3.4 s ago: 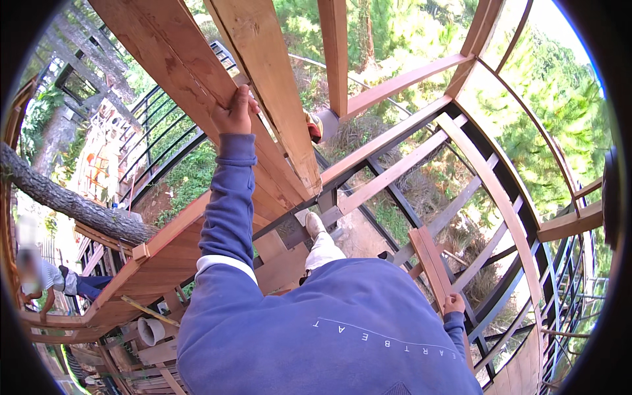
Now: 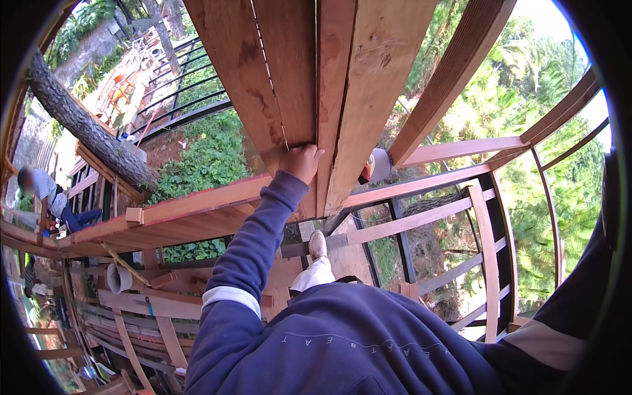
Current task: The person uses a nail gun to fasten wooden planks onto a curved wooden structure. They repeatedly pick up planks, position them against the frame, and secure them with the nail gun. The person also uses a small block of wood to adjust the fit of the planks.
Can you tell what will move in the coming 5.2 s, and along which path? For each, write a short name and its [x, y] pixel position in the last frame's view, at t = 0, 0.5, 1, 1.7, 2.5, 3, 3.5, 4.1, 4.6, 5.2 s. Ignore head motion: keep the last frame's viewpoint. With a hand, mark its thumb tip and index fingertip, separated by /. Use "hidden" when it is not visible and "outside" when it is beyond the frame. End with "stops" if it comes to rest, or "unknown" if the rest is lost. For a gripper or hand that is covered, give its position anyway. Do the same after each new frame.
narrow reddish wooden plank: [333, 84] [333, 89] [340, 57] outside outside outside outside outside [354, 30] [352, 35]

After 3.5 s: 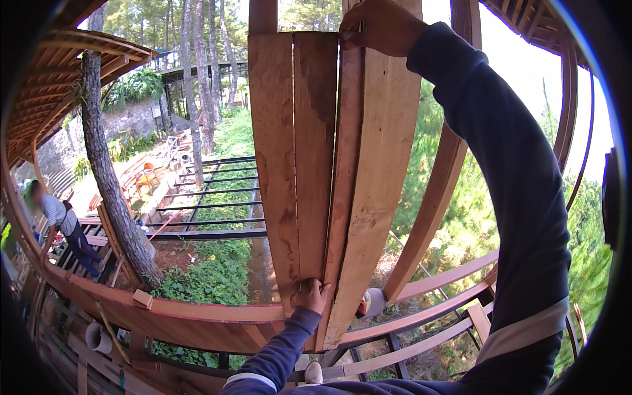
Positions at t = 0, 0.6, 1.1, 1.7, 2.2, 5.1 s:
narrow reddish wooden plank: [347, 173] [348, 168] [357, 190] [355, 193] [361, 201] [322, 313]
left hand: [331, 285]/[320, 287] [334, 282]/[325, 288] [332, 283]/[323, 289] [327, 285]/[320, 290] [327, 287]/[322, 288] [288, 306]/[289, 284]

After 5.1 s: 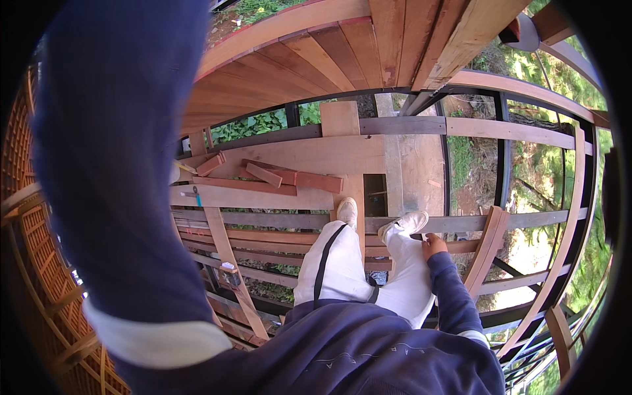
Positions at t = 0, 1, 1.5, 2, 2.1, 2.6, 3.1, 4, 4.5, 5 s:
short wooden block: [264, 175] [263, 168] [395, 167] [510, 149] [512, 162] [501, 126] [551, 136] hidden hidden hidden
right hand: [422, 243]/[426, 237] [413, 204]/[417, 192] [399, 141]/[403, 134] [496, 104]/[512, 103] [492, 112]/[512, 110] [478, 79]/[501, 78] [541, 93]/[559, 95] unknown

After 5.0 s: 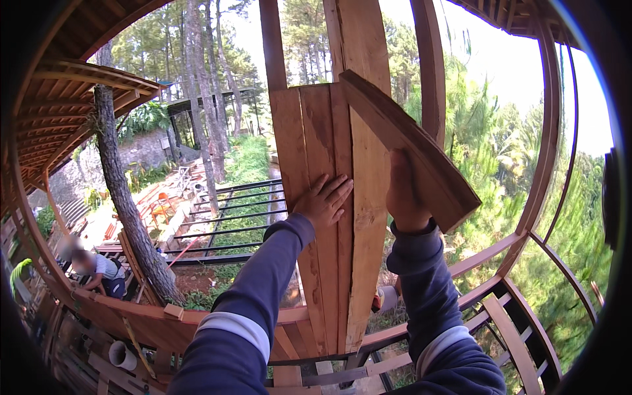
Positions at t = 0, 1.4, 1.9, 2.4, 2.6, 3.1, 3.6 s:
short wooden block: [413, 148] [392, 371] [358, 360] [352, 365] [349, 355] [354, 367] [351, 372]
right hand: [388, 152]/[399, 134] [399, 371]/[400, 370] [357, 364]/[365, 361] [350, 365]/[356, 362] [349, 358]/[355, 358] [355, 367]/[357, 364] [349, 369]/[350, 367]

